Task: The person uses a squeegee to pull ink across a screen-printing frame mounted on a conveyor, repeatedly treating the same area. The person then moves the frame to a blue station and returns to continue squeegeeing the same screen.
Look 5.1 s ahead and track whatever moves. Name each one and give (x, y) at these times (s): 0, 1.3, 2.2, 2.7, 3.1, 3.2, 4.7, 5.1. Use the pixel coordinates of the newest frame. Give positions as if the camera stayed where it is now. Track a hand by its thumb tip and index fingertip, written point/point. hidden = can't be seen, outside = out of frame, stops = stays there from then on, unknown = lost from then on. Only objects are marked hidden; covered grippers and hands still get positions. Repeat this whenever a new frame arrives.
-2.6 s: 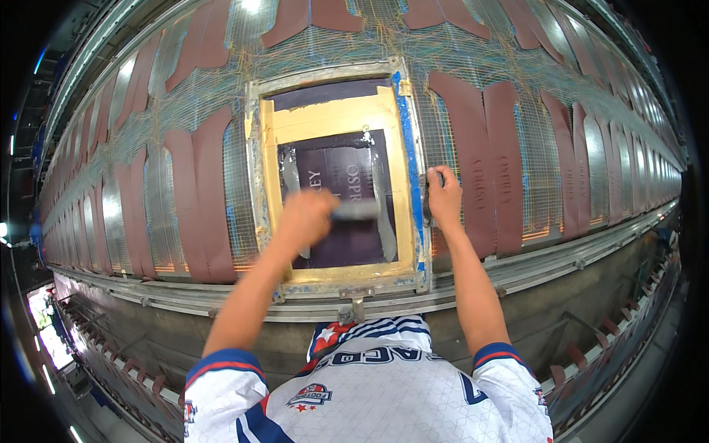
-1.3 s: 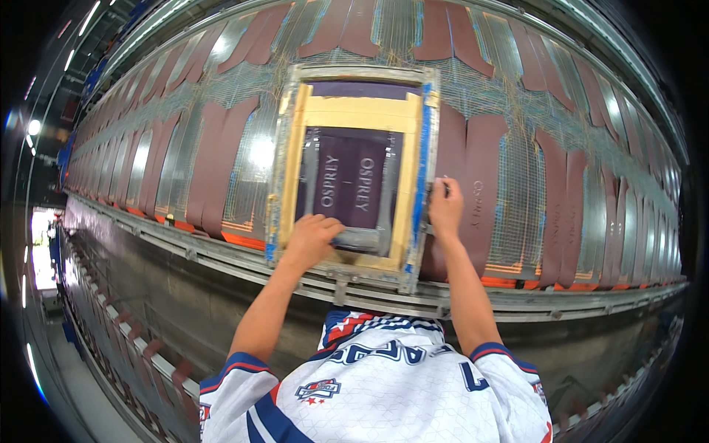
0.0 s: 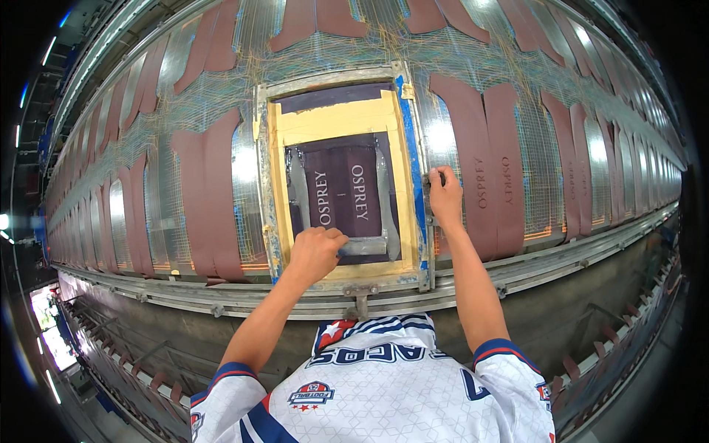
screen-printing frame with yellow tape: (341, 181) (246, 186) (234, 196) (234, 196) (234, 196) (234, 196) (231, 202) (223, 195)
grey squeegee: (357, 245) (261, 256) (226, 149) (241, 224) (242, 210) (250, 253) (247, 277) (238, 268)
left hand: (333, 250)/(342, 236) (241, 273)/(246, 255) (218, 165)/(217, 151) (224, 231)/(227, 217) (228, 221)/(230, 206) (232, 257)/(236, 243) (236, 287)/(235, 272) (226, 279)/(227, 265)
right hand: (433, 169)/(434, 172) (317, 179)/(322, 180) (308, 181)/(315, 184) (308, 179)/(315, 182) (314, 180)/(320, 183) (314, 179)/(321, 181) (308, 172)/(315, 173) (296, 182)/(301, 180)

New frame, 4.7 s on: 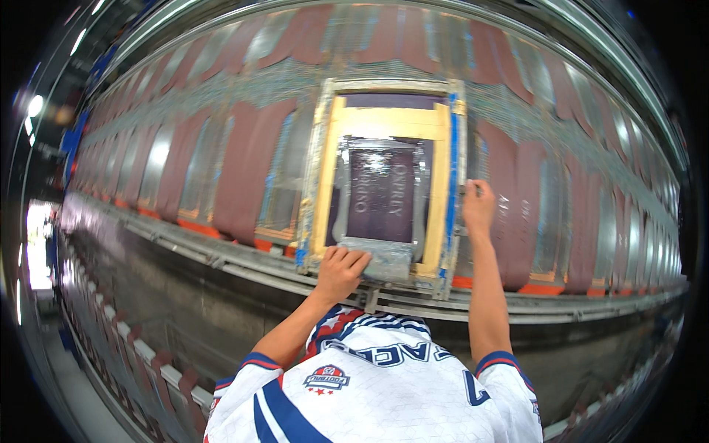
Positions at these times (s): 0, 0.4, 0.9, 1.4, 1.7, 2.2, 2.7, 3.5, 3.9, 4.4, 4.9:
screen-printing frame with yellow tape: (382, 183) (378, 173) (398, 174) (391, 166) stops
grey squeegee: (379, 261) (369, 251) (363, 248) (332, 250) (320, 254) (324, 257) (409, 225) (406, 145) (392, 204) (402, 146) (388, 241)
left hand: (357, 270)/(370, 253) (349, 259)/(362, 244) (341, 255)/(353, 240) (324, 253)/(334, 238) (316, 262)/(327, 237) (315, 258)/(328, 244) (397, 228)/(410, 229) (384, 153)/(382, 141) (374, 201)/(377, 199) (389, 156)/(386, 148) (361, 247)/(371, 237)
right hand: (468, 183)/(468, 187) (456, 188)/(456, 188) (450, 191)/(450, 193) (437, 195)/(440, 189) (437, 196)/(439, 189) (441, 193)/(446, 188) (459, 190)/(459, 189) (422, 155)/(435, 139) (410, 214)/(410, 202) (414, 161)/(419, 154) (460, 187)/(470, 186)

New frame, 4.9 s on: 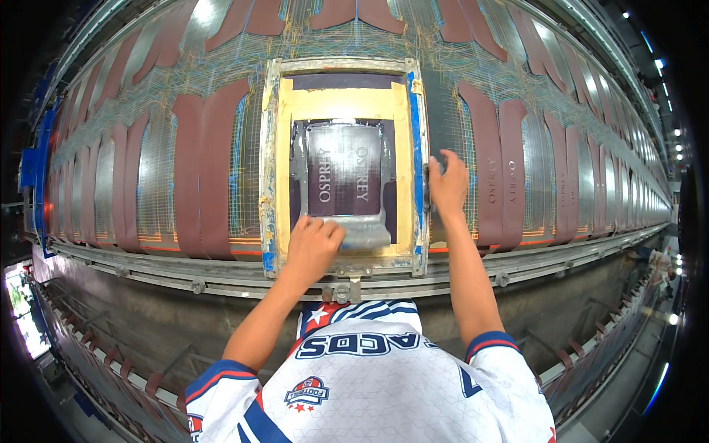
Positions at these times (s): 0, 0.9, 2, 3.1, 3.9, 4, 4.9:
screen-printing frame with yellow tape: (345, 164) (344, 164) (256, 173) (256, 173) (257, 170) (255, 168) (261, 154)
grey squeegee: (359, 234) (354, 223) (255, 134) (256, 176) (256, 251) (255, 239) (265, 232)
left hand: (331, 246)/(340, 234) (330, 229)/(336, 220) (243, 143)/(244, 131) (246, 188)/(248, 177) (236, 257)/(239, 243) (236, 253)/(238, 240) (258, 248)/(248, 235)
right hand: (426, 161)/(436, 157) (436, 154)/(438, 159) (330, 164)/(336, 168) (277, 186)/(273, 177) (341, 156)/(347, 161) (341, 156)/(348, 161) (356, 138)/(363, 144)

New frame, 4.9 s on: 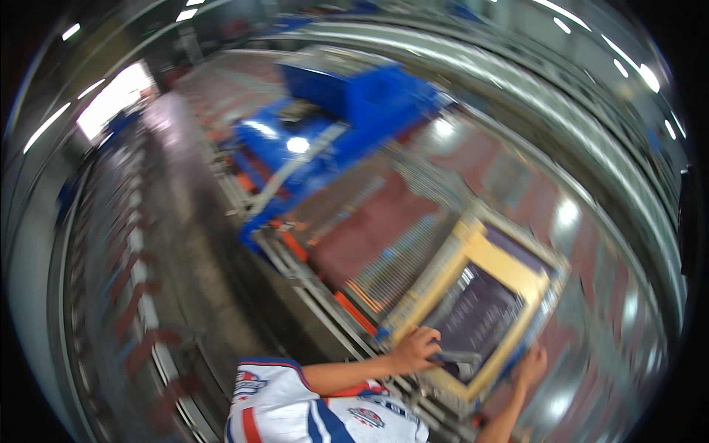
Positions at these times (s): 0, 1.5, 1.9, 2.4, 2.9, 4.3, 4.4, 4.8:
screen-printing frame with yellow tape: (479, 305) (190, 356) (161, 263) (227, 150) (270, 150) stops
grey squeegee: (452, 359) (180, 409) (133, 302) (192, 157) (242, 143) (273, 133) (278, 132) (244, 159)
left hand: (436, 364)/(436, 349) (173, 416)/(177, 415) (126, 307)/(131, 310) (184, 157)/(188, 159) (238, 139)/(241, 145) (268, 136)/(271, 132) (273, 133)/(276, 129) (238, 159)/(242, 154)
right hand: (535, 343)/(532, 348) (233, 322)/(241, 320) (193, 229)/(200, 230) (265, 142)/(272, 148) (293, 156)/(296, 162) (274, 133)/(282, 136) (276, 135)/(284, 135) (245, 164)/(248, 158)

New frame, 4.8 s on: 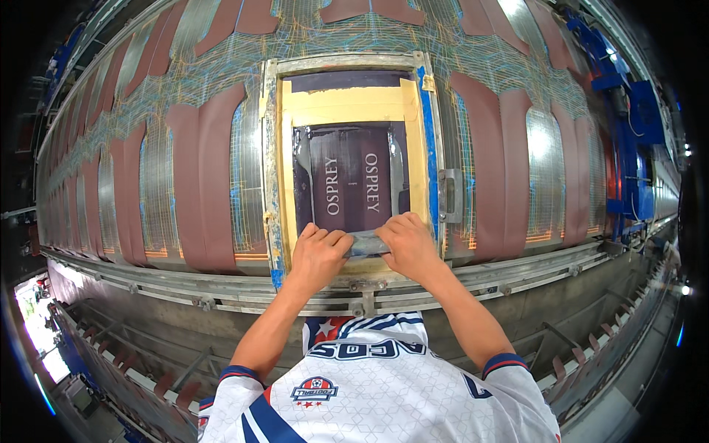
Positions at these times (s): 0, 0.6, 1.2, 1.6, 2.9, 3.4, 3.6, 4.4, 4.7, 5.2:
screen-printing frame with yellow tape: (351, 166) (351, 166) (361, 164) (507, 177) (575, 182) stops
grey squeegee: (364, 243) (362, 226) (360, 236) (479, 237) (570, 246) (579, 169) (575, 226) (577, 151) (576, 229) (575, 179)
left hand: (342, 254)/(348, 239) (337, 237)/(342, 223) (328, 247)/(328, 237) (459, 252)/(463, 243) (558, 256)/(568, 245) (569, 177)/(577, 168) (564, 237)/(573, 228) (571, 157)/(571, 148) (568, 236)/(573, 225) (569, 185)/(570, 179)
right hand: (383, 247)/(380, 234) (379, 231)/(375, 217) (445, 162)/(449, 165) (580, 182)/(576, 176) (599, 180)/(596, 178) (597, 182)/(594, 179) (596, 182)/(593, 179) (582, 160)/(585, 155) (581, 227)/(583, 220) (580, 185)/(581, 179)

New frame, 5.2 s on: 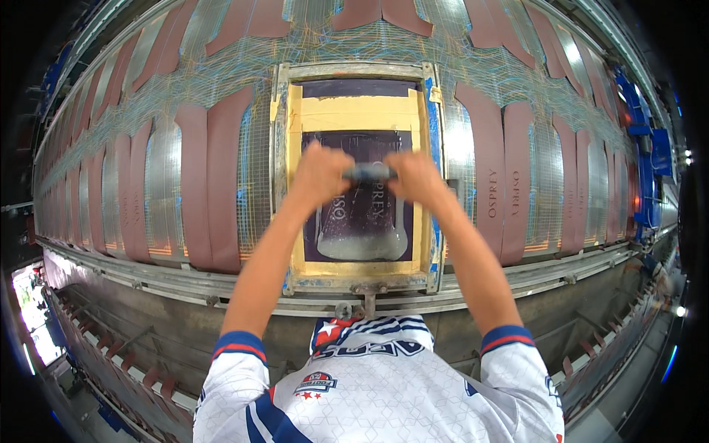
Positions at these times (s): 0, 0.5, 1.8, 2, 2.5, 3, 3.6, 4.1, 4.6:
screen-printing frame with yellow tape: (358, 181) (357, 182) (225, 184) (225, 184) (225, 184) (225, 184) (224, 181) (228, 178) (220, 179)
grey squeegee: (368, 173) (377, 241) (219, 166) (221, 143) (223, 177) (227, 242) (225, 231) (236, 243) (233, 252)
left hand: (349, 183)/(347, 174) (348, 250)/(354, 234) (206, 175)/(206, 166) (209, 155)/(207, 147) (211, 183)/(209, 176) (213, 245)/(213, 240) (208, 241)/(209, 232) (223, 256)/(225, 244) (220, 250)/(215, 241)
right hand: (390, 182)/(392, 172) (455, 168)/(459, 173) (256, 158)/(272, 145) (230, 158)/(239, 143) (237, 182)/(237, 172) (237, 245)/(236, 233) (303, 170)/(312, 175) (319, 163)/(329, 168) (306, 146)/(317, 152)

